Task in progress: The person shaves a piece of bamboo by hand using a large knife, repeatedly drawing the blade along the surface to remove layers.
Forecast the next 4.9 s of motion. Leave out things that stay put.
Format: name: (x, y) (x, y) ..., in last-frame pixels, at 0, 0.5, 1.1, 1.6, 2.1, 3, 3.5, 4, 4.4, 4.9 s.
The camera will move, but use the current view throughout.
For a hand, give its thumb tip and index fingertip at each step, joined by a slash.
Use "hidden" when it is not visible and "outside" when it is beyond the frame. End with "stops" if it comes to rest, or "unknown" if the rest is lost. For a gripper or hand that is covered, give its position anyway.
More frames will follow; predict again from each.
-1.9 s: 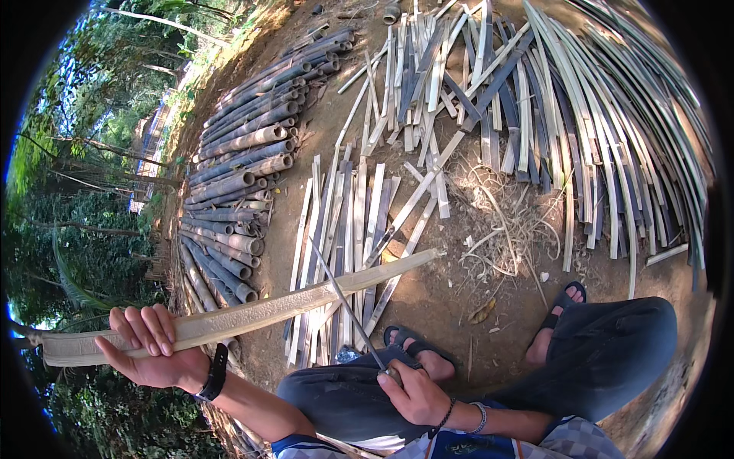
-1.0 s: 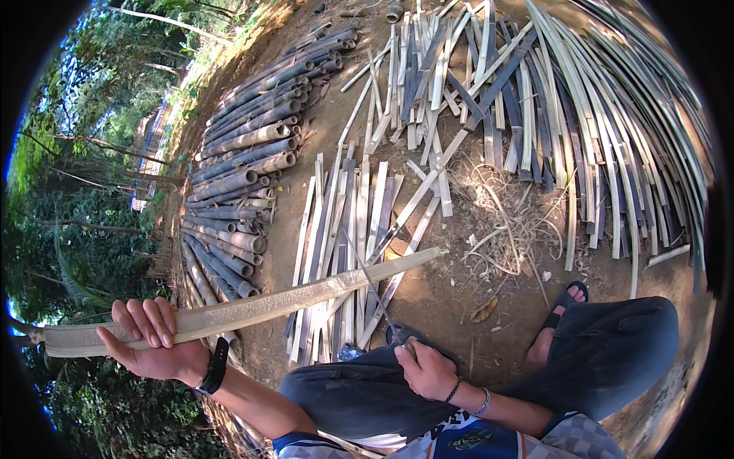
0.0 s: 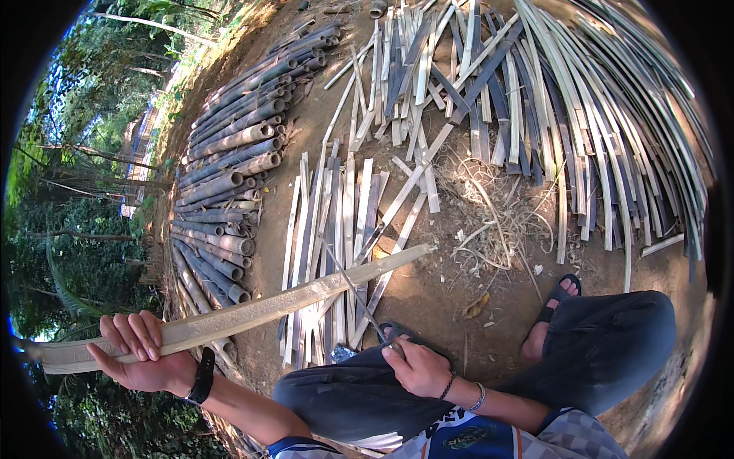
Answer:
long pale bamboo strip: (248, 313) (250, 312) (251, 312) (250, 314) (245, 322) (254, 315) (259, 308) stops
large knife: (360, 301) (377, 286) (412, 282) (409, 286) (393, 293) (377, 278) (396, 286) (393, 271) (403, 271) (389, 271)
left hand: (89, 342)/(122, 353) (85, 339)/(118, 349) (92, 334)/(123, 348) (91, 336)/(122, 349) (87, 357)/(118, 363) (90, 355)/(121, 358) (87, 341)/(118, 347) (92, 332)/(120, 340) (96, 359)/(124, 357) (97, 359)/(126, 359)
right hand: (389, 349)/(397, 349) (398, 335)/(403, 335) (415, 319)/(415, 331) (414, 321)/(416, 334) (402, 324)/(407, 335) (400, 323)/(407, 336) (408, 312)/(413, 326) (414, 303)/(422, 316) (419, 300)/(426, 317) (408, 308)/(417, 319)

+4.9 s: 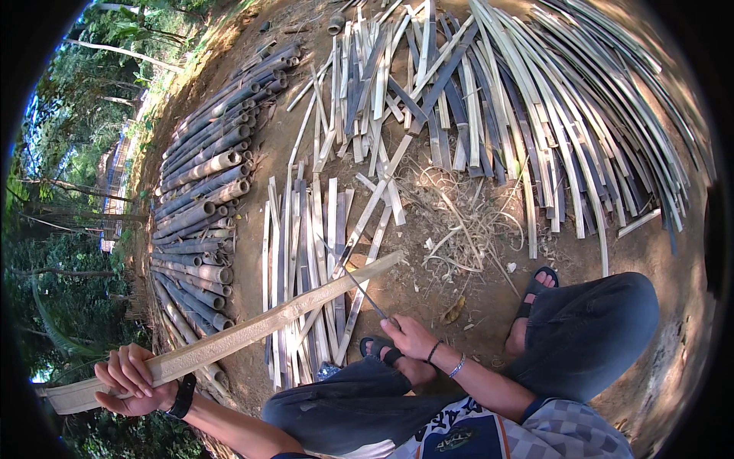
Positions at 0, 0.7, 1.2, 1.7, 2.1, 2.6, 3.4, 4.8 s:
long pale bamboo strip: (239, 335) (237, 333) (237, 335) (238, 330) (239, 329) (234, 337) (236, 332) (255, 332)
large knife: (360, 288) (394, 283) (380, 286) (407, 278) (403, 281) (406, 283) (396, 275) (408, 281)
left hand: (95, 394)/(121, 392) (96, 383)/(118, 382) (96, 386)/(118, 385) (95, 381)/(118, 380) (98, 373)/(121, 375) (96, 386)/(118, 385) (94, 384)/(117, 382) (104, 376)/(124, 383)
right hand: (383, 322)/(394, 331) (400, 304)/(410, 320) (394, 311)/(404, 322) (406, 303)/(418, 315) (406, 303)/(415, 317) (410, 302)/(417, 321) (403, 301)/(413, 318) (410, 301)/(420, 318)

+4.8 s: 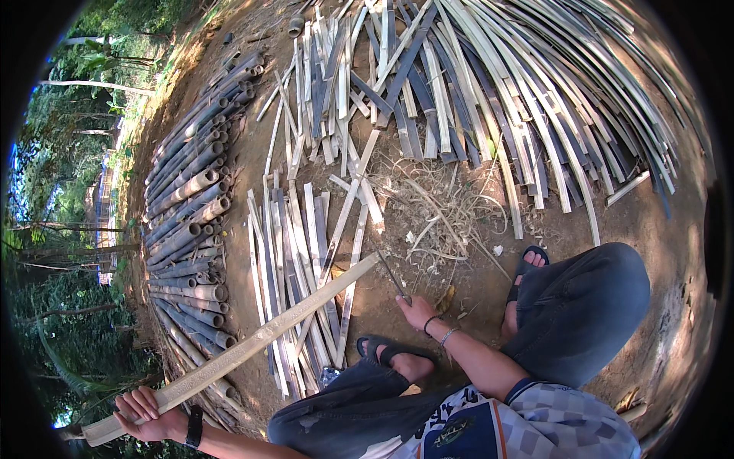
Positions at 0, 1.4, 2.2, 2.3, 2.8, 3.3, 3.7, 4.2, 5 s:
long pale bamboo strip: (243, 350) (160, 341) (161, 351) (164, 344) (155, 351) (158, 350) (159, 354) (158, 357) (157, 364)
large knife: (392, 277) (393, 250) (385, 253) (391, 240) (392, 249) (392, 268) (393, 243) (388, 245) (384, 271)
left hand: (112, 411)/(131, 414) (72, 340)/(93, 355) (72, 347)/(94, 358) (68, 343)/(90, 353) (69, 343)/(91, 359) (73, 347)/(96, 362) (71, 350)/(96, 365) (75, 353)/(98, 368) (70, 357)/(98, 371)
right hand: (396, 297)/(409, 312) (407, 283)/(408, 300) (407, 277)/(405, 297) (412, 274)/(404, 293) (406, 285)/(410, 302) (411, 286)/(414, 302) (405, 276)/(406, 295) (407, 276)/(407, 294) (398, 290)/(407, 308)

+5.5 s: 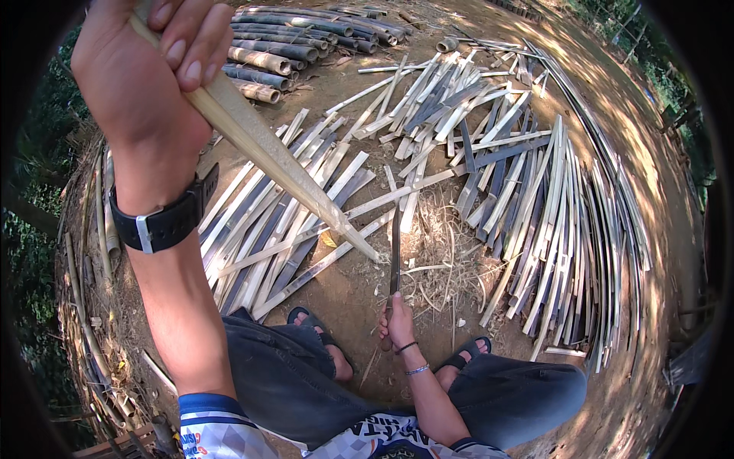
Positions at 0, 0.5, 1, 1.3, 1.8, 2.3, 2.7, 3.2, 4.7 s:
long pale bamboo strip: (255, 140) (255, 138) (259, 140) (245, 132) (265, 139) (253, 151) (249, 156) (244, 149) (211, 160)
large knife: (395, 269) (398, 262) (409, 255) (379, 288) (382, 286) (383, 282) (384, 295) (387, 294) (377, 283)
right hand: (398, 293)/(384, 312) (404, 287)/(388, 305) (411, 290)/(393, 307) (382, 304)/(373, 324) (389, 309)/(379, 329) (391, 303)/(379, 324) (389, 313)/(382, 334) (389, 316)/(384, 335) (385, 303)/(376, 320)

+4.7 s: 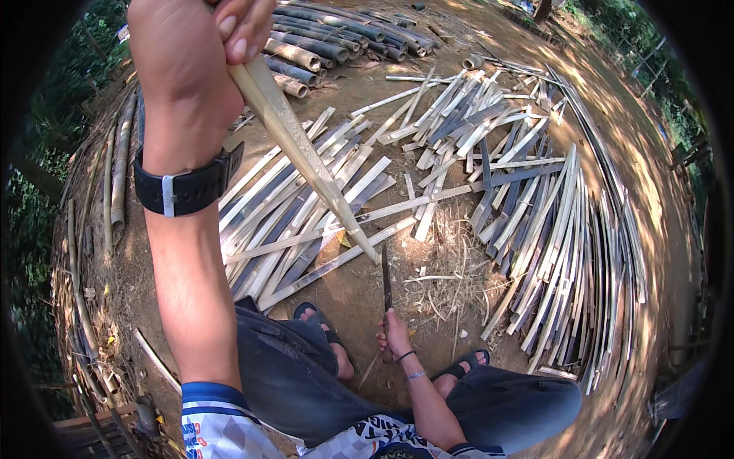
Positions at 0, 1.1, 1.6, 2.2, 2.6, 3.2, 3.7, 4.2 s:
long pale bamboo strip: (290, 138) (298, 138) (306, 146) (304, 147) (314, 144) (296, 137) (225, 238) (231, 278)
large knife: (387, 287) (392, 275) (383, 290) (388, 281) (386, 300) (383, 301) (426, 283) (438, 283)
right hand: (392, 308)/(381, 324) (396, 304)/(383, 320) (387, 316)/(376, 334) (389, 309)/(378, 324) (386, 318)/(382, 336) (384, 316)/(377, 334) (409, 321)/(417, 322) (421, 323)/(424, 326)

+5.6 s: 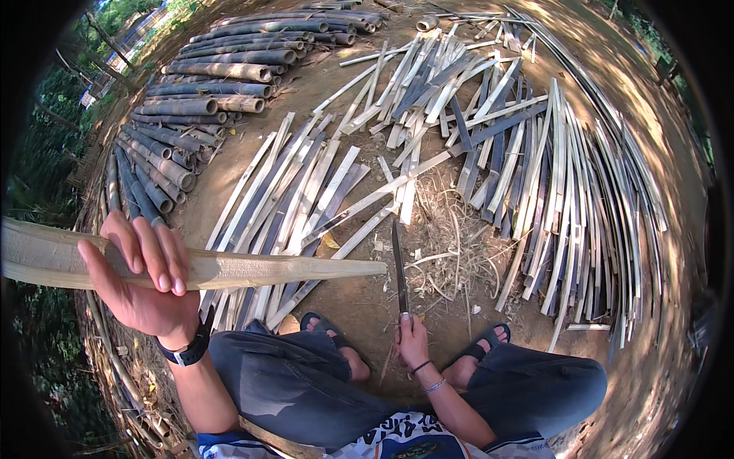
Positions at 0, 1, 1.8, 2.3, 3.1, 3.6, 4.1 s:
long pale bamboo strip: (218, 270) (220, 277) (217, 287) (223, 270) (241, 245) stops
large knife: (400, 280) (407, 276) (407, 277) (403, 279) (404, 262) (412, 260) (414, 271)
left hand: (77, 241)/(130, 265) (81, 259)/(133, 284) (81, 276)/(134, 298) (86, 229)/(130, 266) (108, 177)/(150, 235) (101, 181)/(152, 239) (101, 184)/(152, 241)

